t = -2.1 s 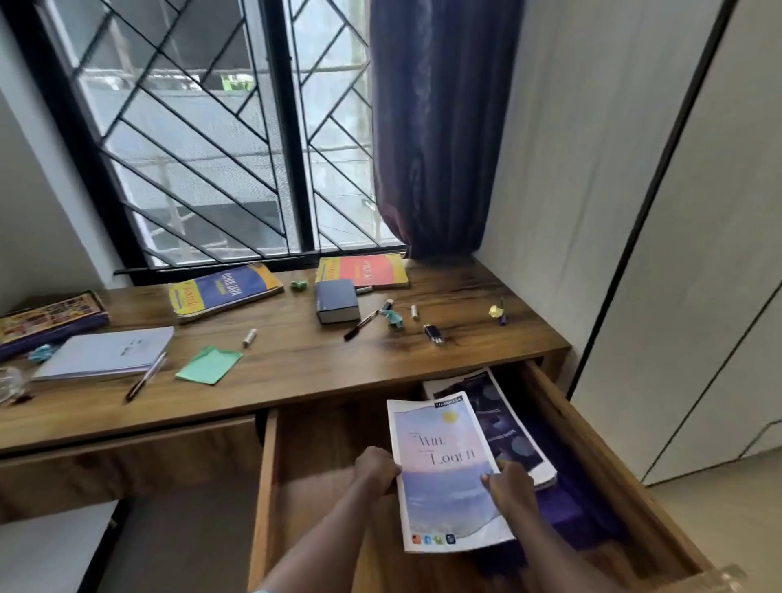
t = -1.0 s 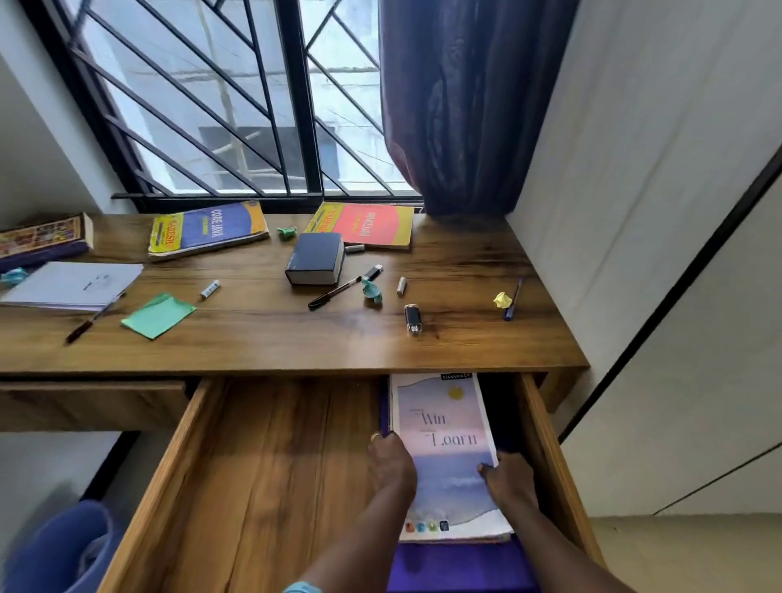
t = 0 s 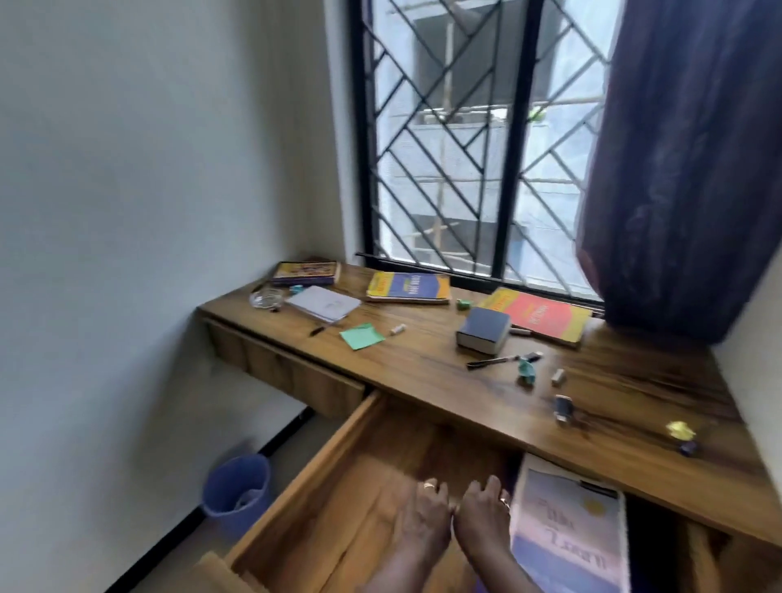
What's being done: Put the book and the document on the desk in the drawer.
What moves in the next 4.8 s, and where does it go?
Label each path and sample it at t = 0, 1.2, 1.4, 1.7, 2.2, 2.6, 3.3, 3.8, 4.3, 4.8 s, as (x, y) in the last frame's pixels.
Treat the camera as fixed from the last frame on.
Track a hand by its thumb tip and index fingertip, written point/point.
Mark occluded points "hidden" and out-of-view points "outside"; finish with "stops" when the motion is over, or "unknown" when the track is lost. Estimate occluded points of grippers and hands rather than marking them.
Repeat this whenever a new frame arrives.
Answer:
blue and yellow Core Java book: (409, 287) (409, 287) (409, 287) (409, 287) (409, 287) (409, 287) (410, 287) (403, 285) (392, 274) (325, 282)
left hand: (478, 540)/(459, 526) (228, 381)/(231, 362) (248, 350)/(258, 339) (295, 335)/(300, 329) (328, 311)/(335, 311) (339, 284)/(343, 287) (386, 273)/(380, 270) (384, 274)/(386, 275) (368, 262)/(371, 260) (297, 285)/(301, 280)
right hand: (460, 500)/(471, 489) (235, 380)/(248, 375) (265, 349)/(274, 347) (308, 338)/(317, 335) (341, 316)/(354, 314) (366, 294)/(373, 302) (402, 285)/(415, 292) (425, 287)/(434, 298) (409, 285)/(417, 294) (331, 295)/(347, 291)

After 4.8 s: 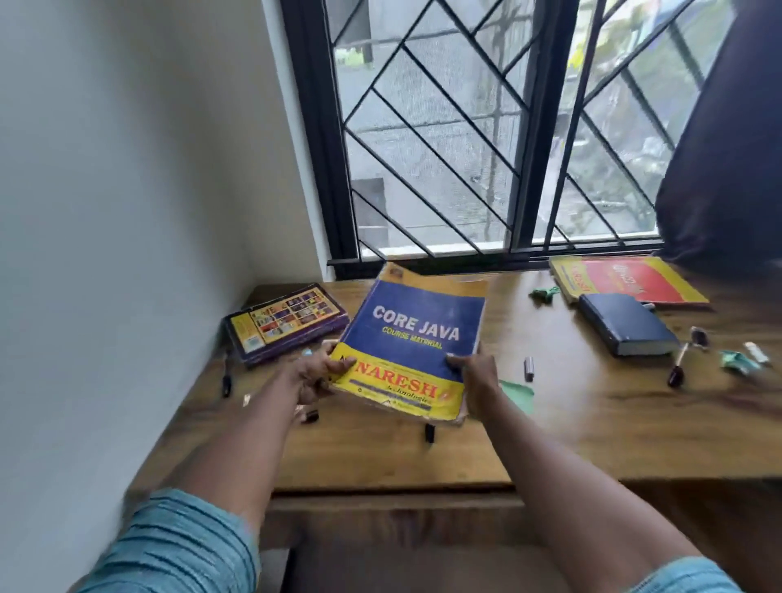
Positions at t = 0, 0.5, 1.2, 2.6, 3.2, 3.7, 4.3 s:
blue and yellow Core Java book: (412, 341) (438, 452) outside outside stops
left hand: (354, 365)/(351, 351) (389, 446)/(397, 449) outside outside outside/(691, 580) (559, 588)/(573, 559) (575, 422)/(597, 403)
right hand: (440, 361)/(451, 342) (496, 466)/(488, 434) outside outside outside (686, 579)/(671, 561) (619, 400)/(630, 394)

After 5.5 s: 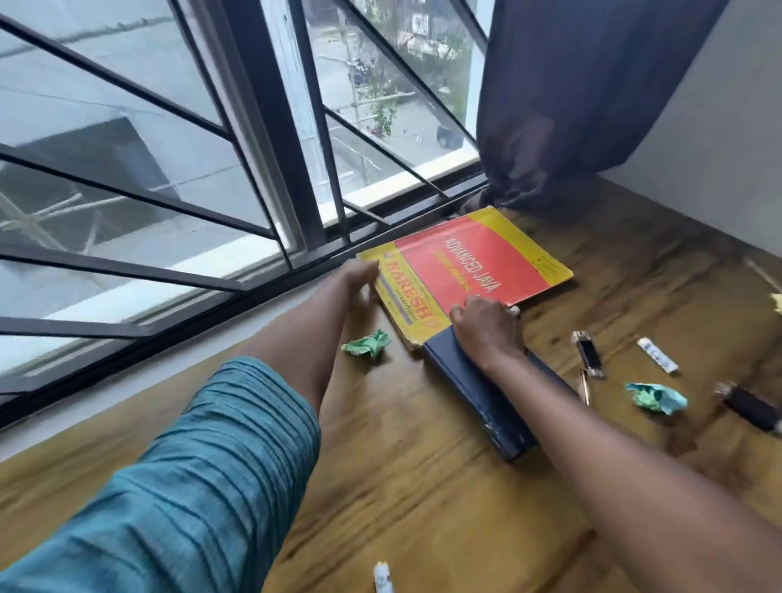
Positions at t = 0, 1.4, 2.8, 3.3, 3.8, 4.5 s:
red and yellow Advanced Java book: (464, 269) (477, 201) hidden hidden hidden outside
left hand: (376, 269)/(378, 278) (224, 251)/(158, 223) unknown
right hand: (462, 300)/(469, 319) outside/(523, 275) unknown

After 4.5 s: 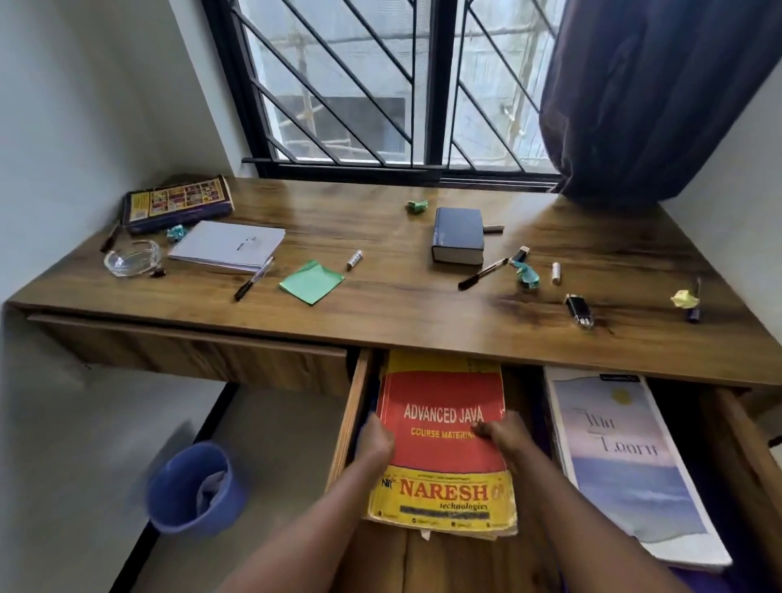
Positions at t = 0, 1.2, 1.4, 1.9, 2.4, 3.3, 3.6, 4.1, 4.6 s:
red and yellow Advanced Java book: (442, 440) (431, 439) (430, 444) (398, 458) stops
purple Quantitative Aptitude book: (178, 203) (178, 203) (178, 203) (178, 203) (178, 203) (178, 203) (178, 203) (180, 201) (160, 182)
left hand: (390, 427)/(389, 423) (414, 521)/(413, 441) (411, 511)/(395, 444) (395, 482)/(393, 475) (266, 413)/(279, 379) (91, 268)/(94, 245) (115, 212)/(116, 193) (178, 225)/(170, 198) (156, 198)/(157, 180)
right hand: (468, 432)/(473, 431) (451, 453)/(483, 413) (466, 459)/(477, 419) (431, 474)/(432, 437) (278, 409)/(288, 379) (130, 275)/(144, 250) (177, 209)/(180, 207) (209, 198)/(233, 209) (187, 166)/(190, 170)

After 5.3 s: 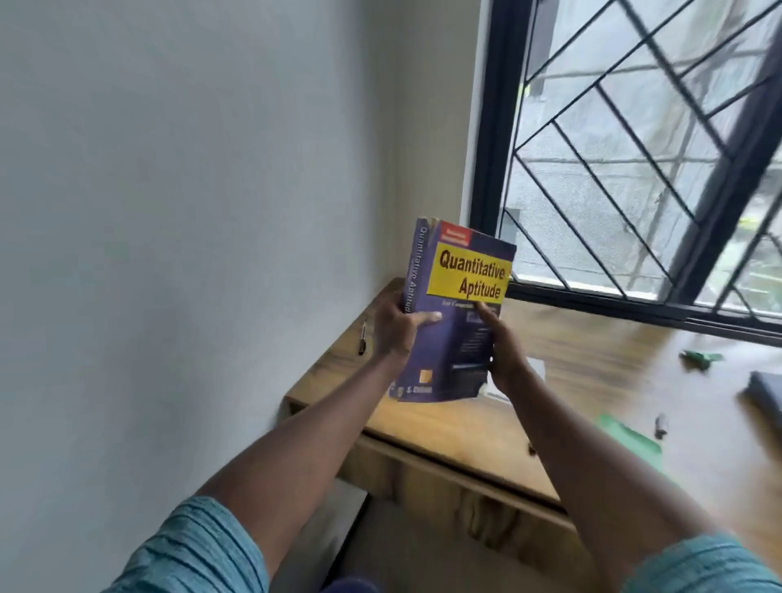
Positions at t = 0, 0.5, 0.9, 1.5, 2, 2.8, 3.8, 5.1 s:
purple Quantitative Aptitude book: (455, 312) (652, 530) outside outside outside outside outside outside
small thick dark blue book: (767, 394) (767, 394) (767, 394) (767, 394) (767, 394) (767, 394) (772, 409) outside
left hand: (442, 320)/(437, 305) (605, 507)/(591, 458) outside outside outside outside outside/(762, 422) outside
right hand: (475, 308)/(466, 311) (693, 509)/(685, 529) outside outside outside outside outside outside

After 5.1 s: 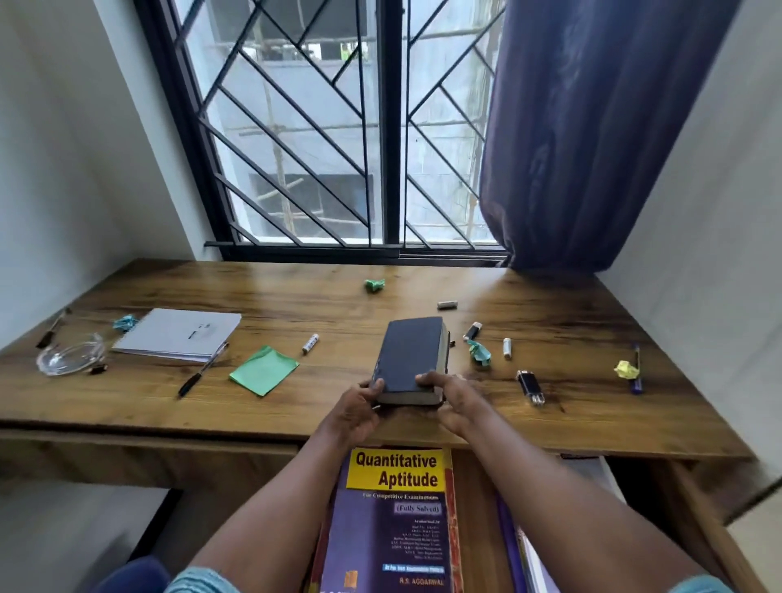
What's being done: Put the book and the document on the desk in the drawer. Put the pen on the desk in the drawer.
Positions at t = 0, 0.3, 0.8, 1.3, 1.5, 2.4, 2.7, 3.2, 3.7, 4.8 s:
small thick dark blue book: (412, 358) (457, 392) (557, 592) outside outside outside stops
black-capped pen: (430, 357) (430, 357) (430, 357) (430, 357) (430, 357) (430, 357) (430, 357) (437, 351) (431, 352) outside
blue pen: (637, 369) (637, 369) (637, 369) (637, 369) (637, 369) (637, 369) (637, 369) (638, 367) (639, 366) outside
left hand: (385, 384)/(392, 383) (440, 420)/(455, 440) outside outside outside outside (473, 462)/(471, 446) (434, 369)/(415, 356) (419, 361)/(414, 360) outside
right hand: (412, 383)/(419, 372) (480, 439)/(498, 410) outside outside outside outside (689, 485)/(687, 494) (635, 391)/(641, 387) (652, 382)/(653, 389) (589, 592)/(567, 561)

